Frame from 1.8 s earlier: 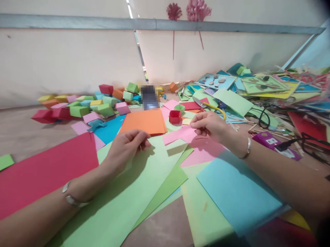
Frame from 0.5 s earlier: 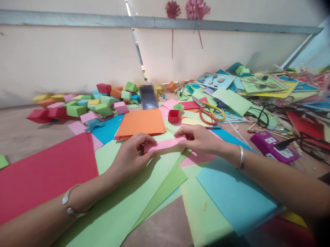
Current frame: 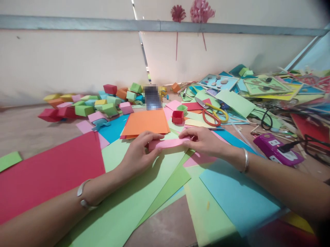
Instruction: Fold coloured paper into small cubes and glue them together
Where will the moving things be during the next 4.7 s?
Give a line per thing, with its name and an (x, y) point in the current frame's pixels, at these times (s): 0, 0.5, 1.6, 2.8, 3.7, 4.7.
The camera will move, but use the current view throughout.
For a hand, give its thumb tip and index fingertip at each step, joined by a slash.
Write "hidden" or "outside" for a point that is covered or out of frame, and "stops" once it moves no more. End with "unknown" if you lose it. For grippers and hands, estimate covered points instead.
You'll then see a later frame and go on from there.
small pink paper strip: (170, 144) (169, 148) (171, 158) (174, 166) (174, 170) (172, 162)
left hand: (162, 145)/(163, 140) (166, 150)/(167, 136) (166, 156)/(170, 156) (170, 160)/(166, 166) (172, 167)/(171, 174) (164, 157)/(160, 164)
right hand: (185, 142)/(179, 142) (183, 145)/(175, 140) (177, 155)/(175, 157) (180, 157)/(178, 163) (179, 164)/(179, 168) (182, 151)/(182, 155)

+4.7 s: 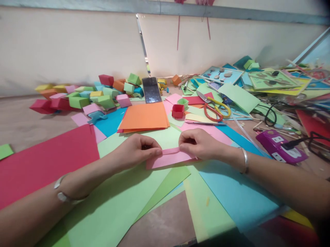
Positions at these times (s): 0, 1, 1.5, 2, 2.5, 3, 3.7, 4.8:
small pink paper strip: (171, 158) (170, 159) (170, 154) (171, 154) (173, 154) (170, 155) (173, 152) (171, 151)
left hand: (164, 153)/(160, 160) (161, 154)/(160, 158) (155, 148)/(154, 156) (165, 151)/(164, 153) (154, 152)/(158, 152) (156, 155)/(165, 152) (153, 154)/(160, 156) (154, 152)/(153, 161)
right hand: (182, 147)/(182, 151) (179, 148)/(180, 153) (179, 145)/(179, 151) (175, 147)/(179, 153) (195, 155)/(197, 163) (182, 152)/(178, 152) (187, 154)/(187, 162) (182, 149)/(186, 151)

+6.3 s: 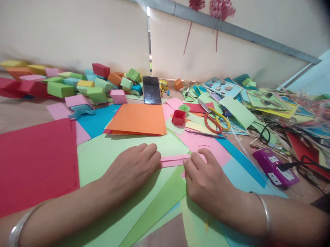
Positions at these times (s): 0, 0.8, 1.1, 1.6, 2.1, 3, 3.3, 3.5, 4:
left hand: (154, 157)/(150, 167) (154, 158)/(149, 166) (152, 155)/(149, 167) (135, 159)/(137, 165) (139, 178)/(148, 179) (147, 165)/(151, 172) (148, 158)/(150, 167) (151, 159)/(149, 168) (159, 160)/(156, 164)
right hand: (185, 171)/(188, 176) (186, 173)/(187, 183) (180, 173)/(176, 175) (180, 173)/(179, 181) (180, 172)/(179, 180) (179, 163)/(180, 172) (178, 156)/(180, 163) (179, 156)/(179, 160) (179, 159)/(178, 156)

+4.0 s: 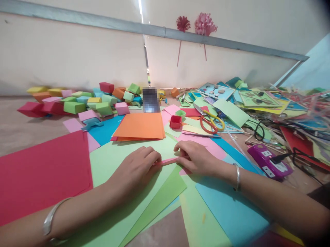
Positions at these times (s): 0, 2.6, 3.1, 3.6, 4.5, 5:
small pink paper strip: (168, 162) (166, 139) (164, 134) (160, 140) (146, 132) (141, 138)
left hand: (159, 161)/(156, 165) (153, 143)/(155, 149) (153, 139)/(156, 141) (150, 143)/(155, 143) (141, 125)/(136, 127) (148, 133)/(149, 141)

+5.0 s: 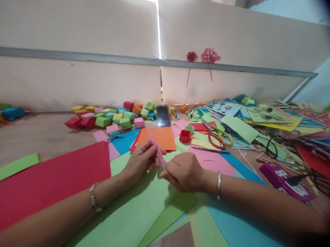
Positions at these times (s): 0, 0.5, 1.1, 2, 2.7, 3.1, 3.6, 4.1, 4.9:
small pink paper strip: (157, 150) (160, 151) (162, 155) (166, 152) (166, 151) (173, 151) (168, 150) (166, 151) (171, 149)
left hand: (163, 146)/(163, 153) (166, 147)/(162, 157) (168, 150)/(162, 158) (176, 169)/(172, 167) (175, 169)/(172, 169) (177, 171)/(173, 170) (175, 171)/(171, 170) (175, 171)/(171, 171) (175, 170)/(169, 166)
right hand: (161, 177)/(169, 182) (159, 222)/(158, 223) (179, 172)/(169, 173) (173, 170)/(174, 173) (172, 173)/(169, 173) (172, 173)/(172, 177) (172, 173)/(174, 175) (173, 172)/(178, 164) (170, 174)/(180, 168)

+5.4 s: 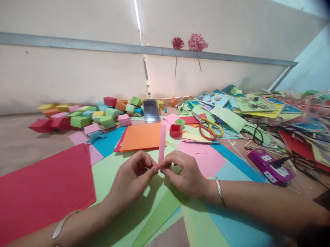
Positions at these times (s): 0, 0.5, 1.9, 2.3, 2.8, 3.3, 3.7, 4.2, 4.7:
small pink paper strip: (162, 145) (162, 147) (162, 149) (162, 153) (161, 154) (155, 151) (155, 156) (162, 193) (163, 196)
left hand: (160, 166)/(151, 169) (158, 168)/(159, 169) (158, 167)/(158, 167) (155, 165)/(159, 169) (166, 168)/(161, 177) (165, 167)/(160, 174) (165, 167)/(162, 169) (167, 172)/(161, 176) (167, 173)/(161, 171)
right hand: (164, 167)/(161, 171) (164, 167)/(161, 168) (165, 166)/(162, 170) (165, 166)/(161, 170) (168, 164)/(166, 172) (165, 167)/(166, 167) (164, 171)/(164, 168) (168, 175)/(167, 173) (166, 174)/(165, 172)

